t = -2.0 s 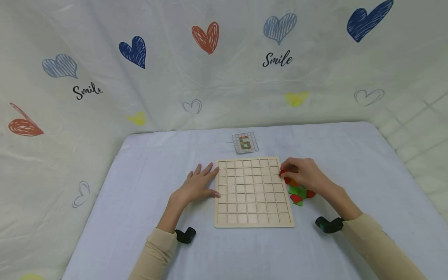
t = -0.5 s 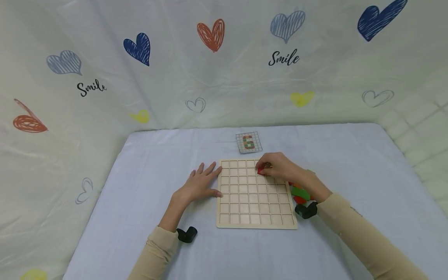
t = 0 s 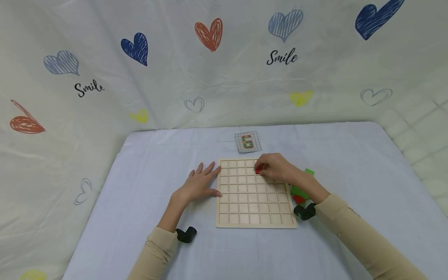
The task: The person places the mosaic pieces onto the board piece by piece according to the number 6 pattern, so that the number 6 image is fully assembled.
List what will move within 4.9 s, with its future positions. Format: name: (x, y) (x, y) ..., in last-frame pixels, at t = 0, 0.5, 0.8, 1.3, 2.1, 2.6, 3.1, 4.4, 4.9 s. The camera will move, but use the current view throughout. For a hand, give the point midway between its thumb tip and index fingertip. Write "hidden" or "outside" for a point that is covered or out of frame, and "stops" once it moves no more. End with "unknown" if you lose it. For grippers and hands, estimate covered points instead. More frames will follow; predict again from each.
orange square tile: hidden hidden hidden hidden (290, 167) (290, 166) (289, 166) (263, 170) (255, 170)
right hand: (263, 172) (269, 171) (279, 172) (291, 173) (294, 169) (294, 167) (294, 167) (269, 171) (260, 172)

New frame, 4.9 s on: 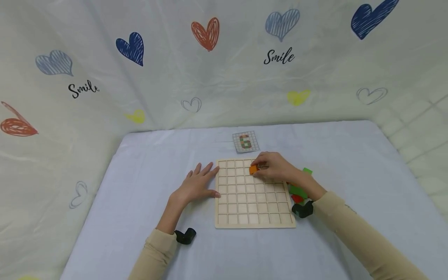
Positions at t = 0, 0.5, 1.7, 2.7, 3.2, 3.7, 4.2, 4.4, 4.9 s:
red quarter-circle tile: (289, 178) (289, 178) (289, 178) (289, 178) (289, 178) (287, 175) (287, 173) (283, 172) (272, 172)
right hand: (258, 172) (254, 172) (270, 172) (293, 180) (294, 180) (292, 175) (292, 173) (289, 171) (278, 170)

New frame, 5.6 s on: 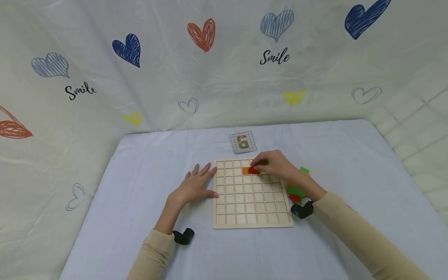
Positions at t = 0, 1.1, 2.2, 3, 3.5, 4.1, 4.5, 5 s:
red quarter-circle tile: (253, 170) (238, 172) stops
right hand: (259, 168) (242, 170) (244, 173) (263, 174) (280, 176) (301, 174) (311, 175) (310, 175)

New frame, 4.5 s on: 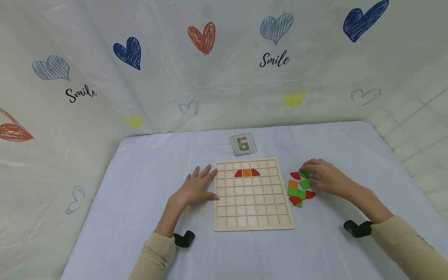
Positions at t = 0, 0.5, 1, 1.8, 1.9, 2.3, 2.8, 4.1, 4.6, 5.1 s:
green square tile: (305, 173) (304, 174) (303, 173) (303, 173) (302, 173) (298, 172) (287, 172) (259, 176) (247, 178) (240, 180)
right hand: (311, 176) (310, 176) (306, 176) (308, 175) (308, 176) (304, 175) (293, 176) (264, 178) (251, 181) (245, 183)

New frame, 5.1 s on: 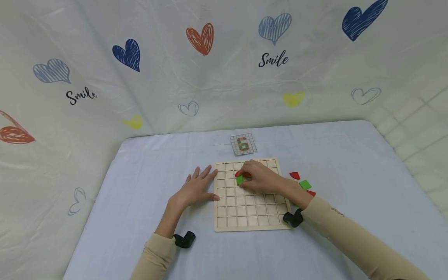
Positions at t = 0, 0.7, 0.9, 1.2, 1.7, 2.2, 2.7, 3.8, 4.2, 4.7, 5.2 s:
right hand: (245, 183) (246, 184) (247, 184) (248, 184) (262, 180) (284, 179) (300, 177) (301, 176) (301, 176) (301, 177) (301, 184)

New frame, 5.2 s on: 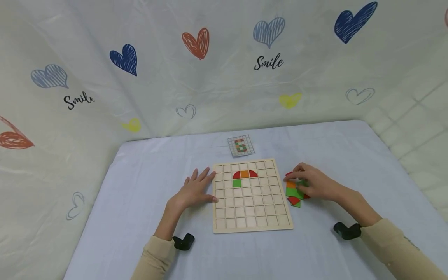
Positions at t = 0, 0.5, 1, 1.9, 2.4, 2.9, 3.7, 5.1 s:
orange square tile: (290, 185) (289, 184) (287, 185) (288, 183) (285, 180) (275, 180) (261, 187) (237, 191)
right hand: (298, 184) (297, 186) (296, 186) (295, 183) (291, 183) (282, 182) (266, 189) (243, 194)

